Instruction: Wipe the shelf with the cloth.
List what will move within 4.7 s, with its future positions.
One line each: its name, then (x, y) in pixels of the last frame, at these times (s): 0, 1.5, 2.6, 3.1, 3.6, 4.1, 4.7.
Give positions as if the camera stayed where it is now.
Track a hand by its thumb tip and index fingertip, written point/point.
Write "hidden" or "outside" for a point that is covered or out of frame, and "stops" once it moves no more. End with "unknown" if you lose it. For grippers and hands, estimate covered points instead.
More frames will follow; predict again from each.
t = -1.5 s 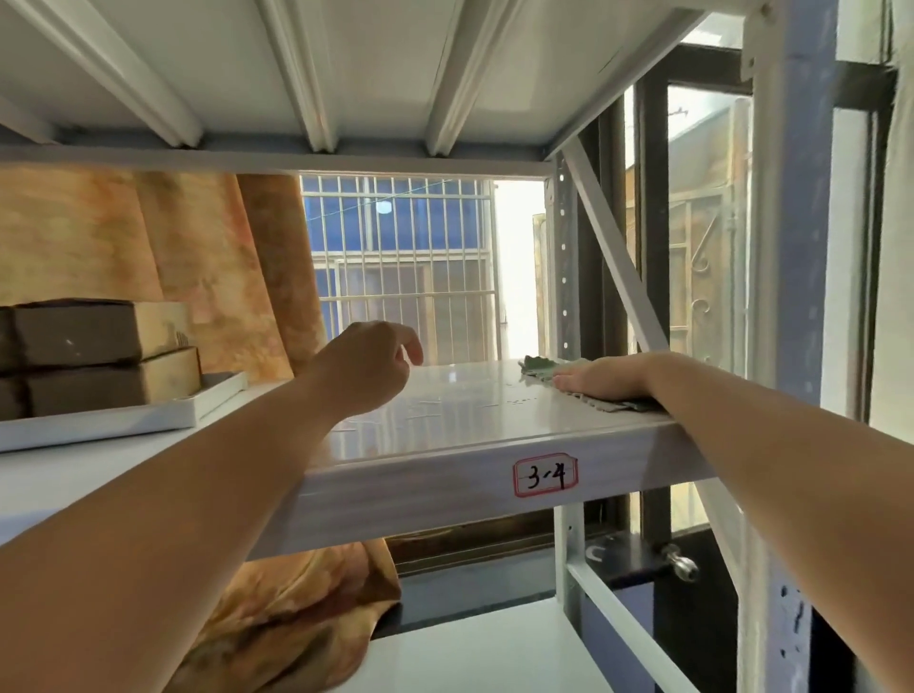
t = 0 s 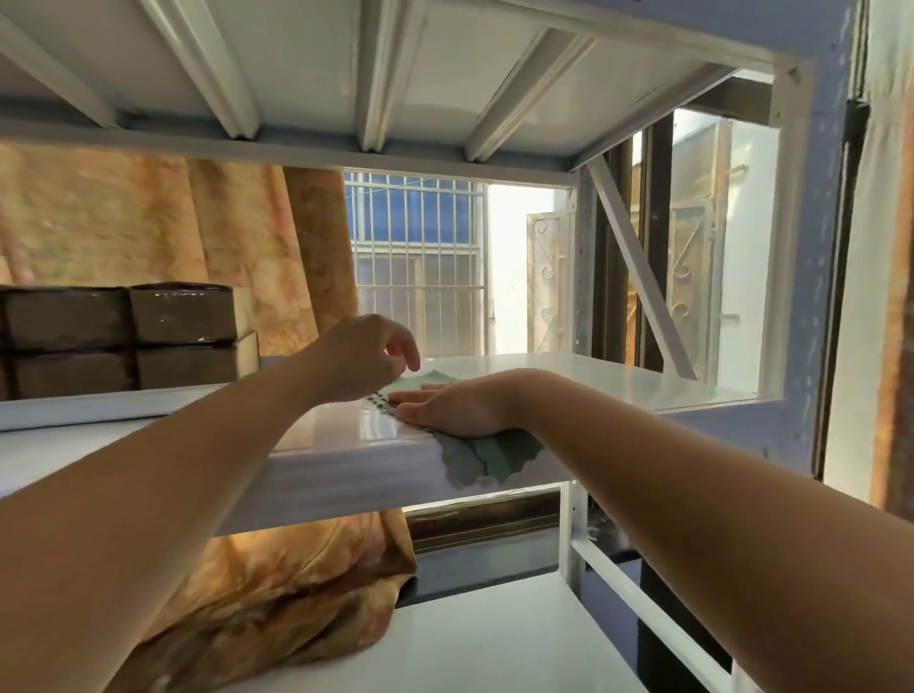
green cleaning cloth: (468, 436) (528, 378) (637, 397) (611, 427) (532, 412) (472, 406) (373, 388)
left hand: (400, 354)/(422, 368) (424, 336)/(435, 348) (453, 336)/(460, 345) (468, 342)/(475, 349) (473, 335)/(480, 343) (406, 316)/(421, 327) (357, 286)/(360, 303)
right hand: (390, 400)/(387, 402) (508, 362)/(528, 366) (593, 383)/(620, 404) (559, 393)/(558, 415) (475, 391)/(484, 402) (417, 390)/(425, 392) (323, 377)/(317, 374)

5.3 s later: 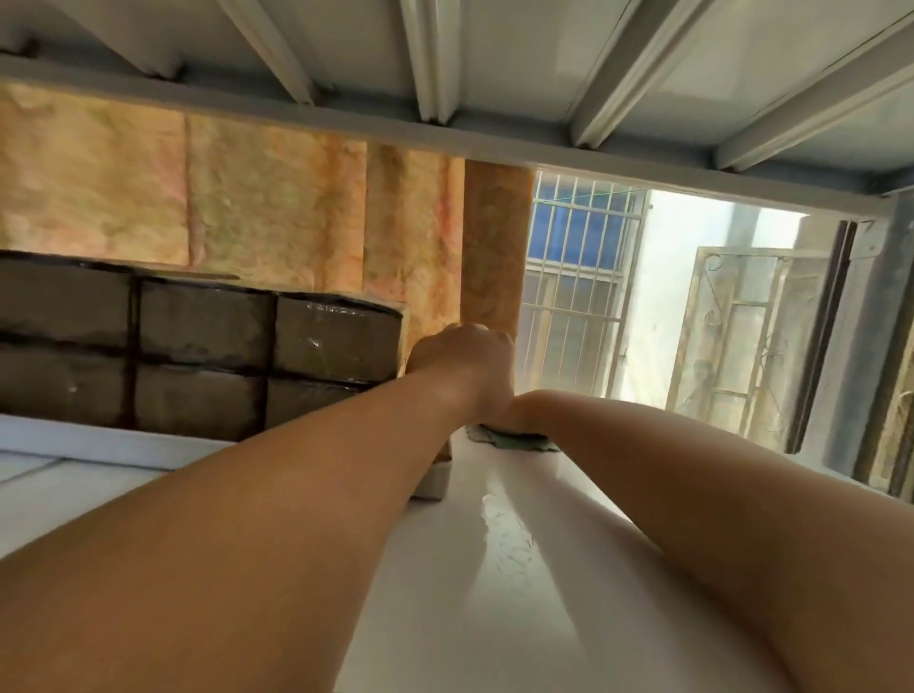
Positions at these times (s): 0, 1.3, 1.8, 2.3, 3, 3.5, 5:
green cleaning cloth: (514, 437) (588, 595) outside (625, 652) outside outside (525, 514)
left hand: (494, 372)/(498, 379) (573, 379)/(598, 408) (560, 423)/(573, 436) (653, 447)/(670, 472) (894, 543)/(884, 559) (859, 552)/(847, 564) (639, 369)/(637, 382)
right hand: (470, 412)/(481, 435) (485, 575)/(469, 531) (363, 610)/(345, 542) (549, 600)/(532, 562) outside/(900, 578) outside (487, 475)/(475, 469)

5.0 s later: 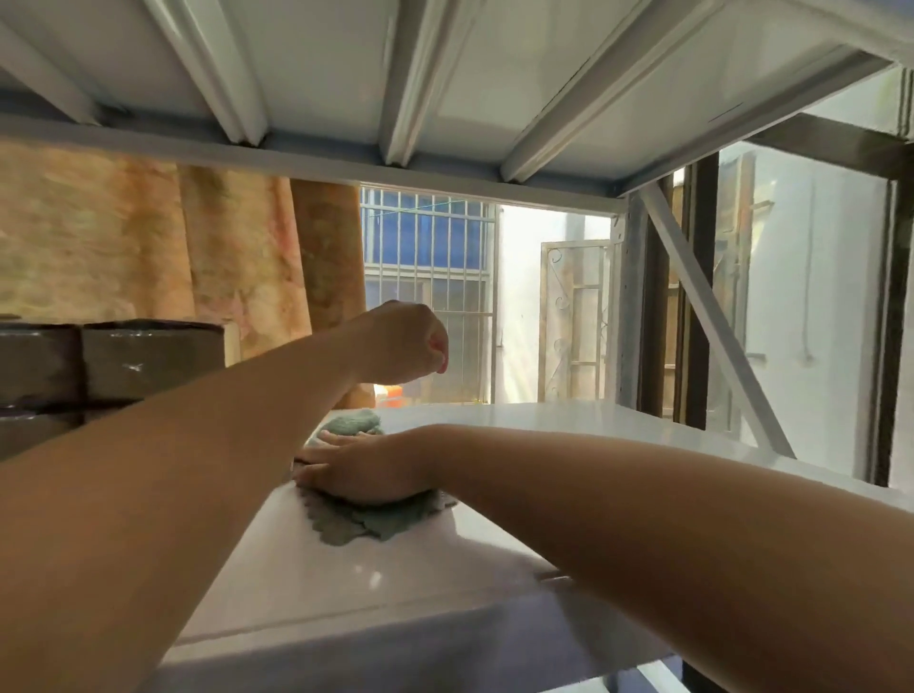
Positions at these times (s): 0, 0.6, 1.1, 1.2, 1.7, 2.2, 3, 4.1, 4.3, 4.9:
green cleaning cloth: (368, 489) (476, 428) (659, 431) (664, 436) (711, 458) (777, 495) (484, 531) (404, 488) (410, 471) (399, 431)
left hand: (444, 348)/(446, 359) (406, 384)/(419, 396) (421, 391)/(426, 408) (428, 399)/(432, 418) (482, 435)/(491, 441) (550, 442)/(560, 452) (397, 392)/(400, 388) (370, 382)/(388, 395) (363, 384)/(382, 398) (345, 402)/(353, 406)
right hand: (325, 462)/(321, 462) (434, 406)/(438, 402) (615, 416)/(644, 417) (619, 419)/(645, 418) (663, 434)/(684, 445) (707, 471)/(737, 515) (414, 506)/(422, 467) (317, 468)/(324, 439) (325, 459)/(329, 433) (369, 417)/(389, 425)

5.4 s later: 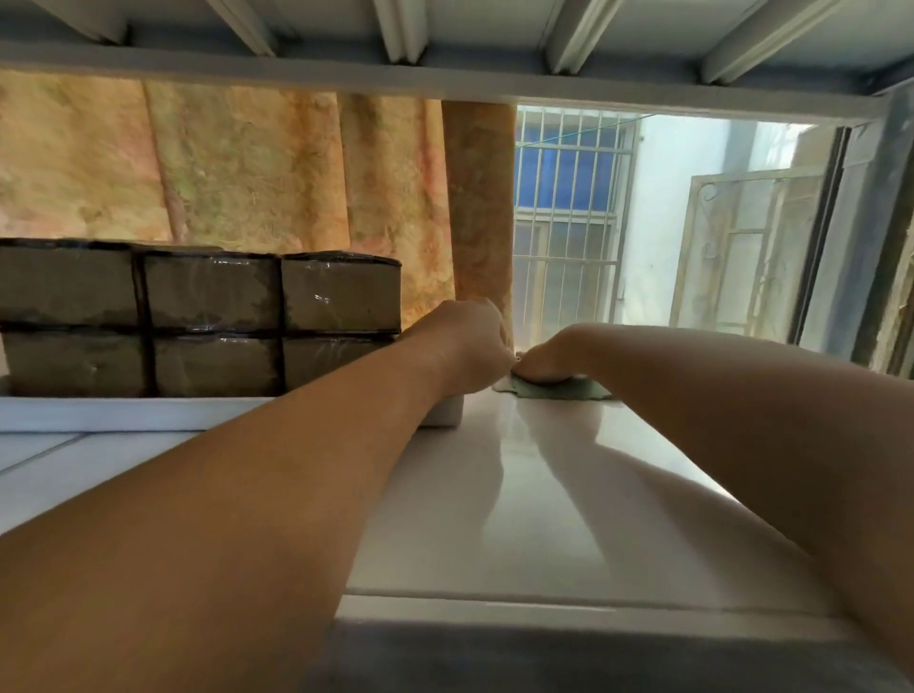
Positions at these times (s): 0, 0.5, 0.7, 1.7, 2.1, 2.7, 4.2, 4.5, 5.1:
green cleaning cloth: (554, 386) (575, 436) (596, 470) outside outside outside (851, 486) (895, 495) (908, 495)
left hand: (509, 350)/(506, 359) (568, 312)/(574, 327) (610, 311)/(608, 323) (500, 366)/(498, 396) (271, 351)/(295, 369) (52, 336)/(90, 362) (727, 445)/(728, 445) (699, 420)/(718, 412) (708, 414)/(718, 413)
right hand: (497, 364)/(521, 366) (496, 403)/(511, 383) (505, 428)/(512, 394) (241, 525)/(285, 518) outside outside (777, 443)/(760, 438) (895, 398)/(828, 385) outside/(850, 421)

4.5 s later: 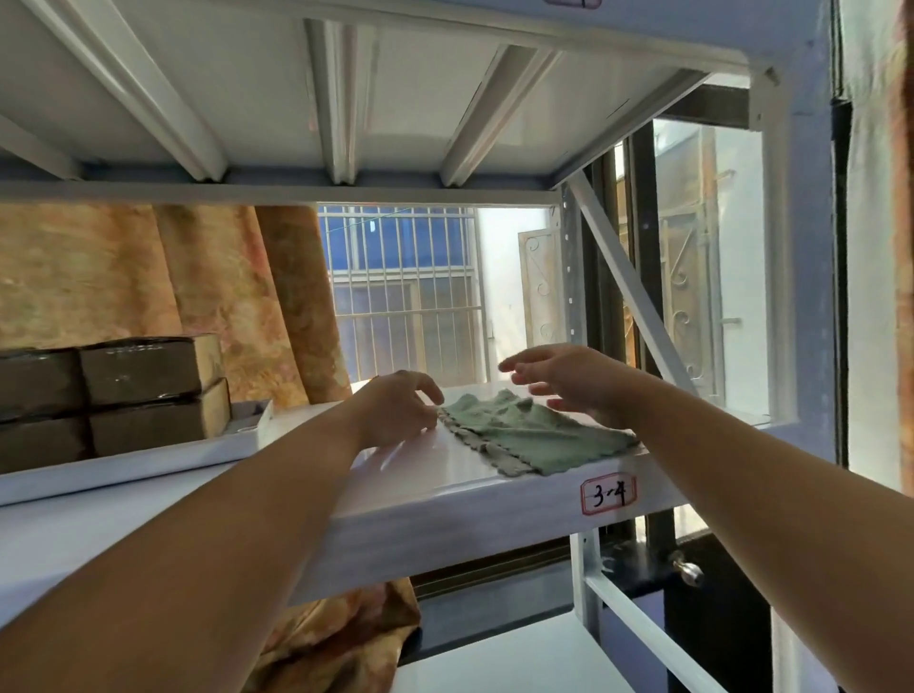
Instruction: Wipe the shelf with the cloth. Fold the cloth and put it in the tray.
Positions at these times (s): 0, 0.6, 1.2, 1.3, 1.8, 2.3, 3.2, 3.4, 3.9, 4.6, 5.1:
green cleaning cloth: (531, 432) (537, 430) (471, 360) (465, 340) (433, 334) (424, 362) (404, 375) (398, 375) (376, 368) (376, 350) (376, 356)
left hand: (433, 413)/(448, 406) (434, 407)/(448, 406) (409, 391)/(421, 395) (414, 373)/(425, 378) (386, 286)/(367, 289) (401, 310)/(354, 322) (392, 344)/(345, 265) (375, 337)/(360, 283) (342, 326)/(343, 296) (359, 318)/(358, 291) (352, 352)/(353, 299)
right hand: (516, 375)/(496, 375) (531, 410)/(515, 394) (487, 323)/(464, 302) (476, 301)/(458, 286) (432, 278)/(440, 263) (412, 303)/(394, 289) (420, 312)/(407, 295) (425, 309)/(413, 296) (401, 331)/(400, 284) (377, 342)/(384, 295) (417, 331)/(405, 314)

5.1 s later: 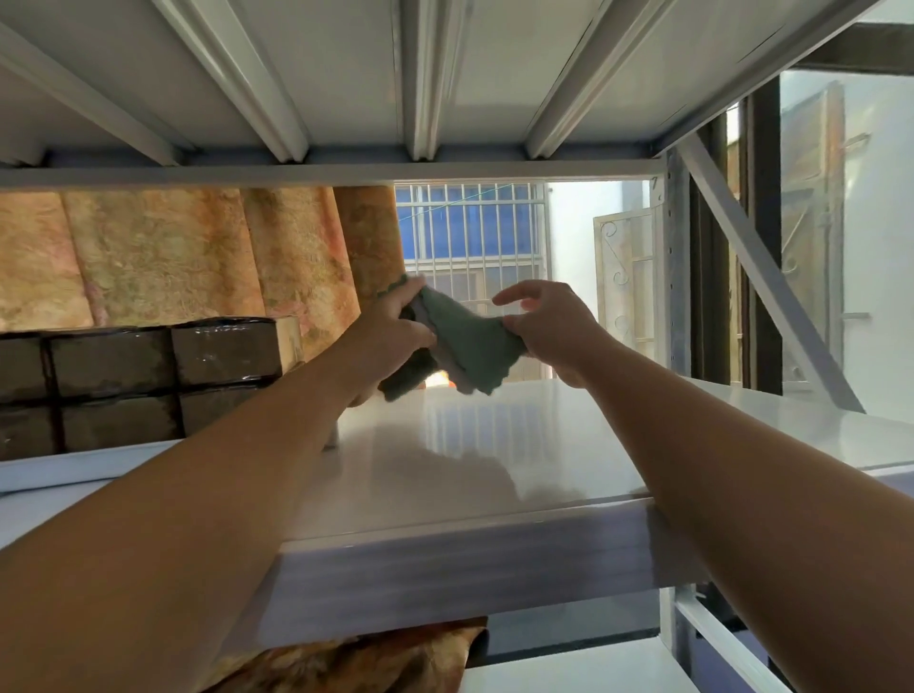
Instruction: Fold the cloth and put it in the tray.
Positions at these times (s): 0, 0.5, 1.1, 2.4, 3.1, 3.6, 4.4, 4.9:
green cleaning cloth: (460, 343) (501, 407) (485, 413) (502, 492) (520, 434) (530, 448) (506, 468) (527, 469)
left hand: (434, 338)/(434, 280) (452, 398)/(455, 392) (438, 394)/(432, 412) (434, 606)/(466, 469) (420, 446)/(418, 471) (407, 485)/(426, 465) (375, 508)/(404, 491) (398, 501)/(422, 511)
right hand: (505, 316)/(491, 297) (543, 346)/(546, 338) (502, 414)/(501, 415) (639, 479)/(608, 468) (604, 346)/(576, 348) (643, 384)/(633, 401) (661, 457)/(635, 449) (671, 448)/(648, 451)

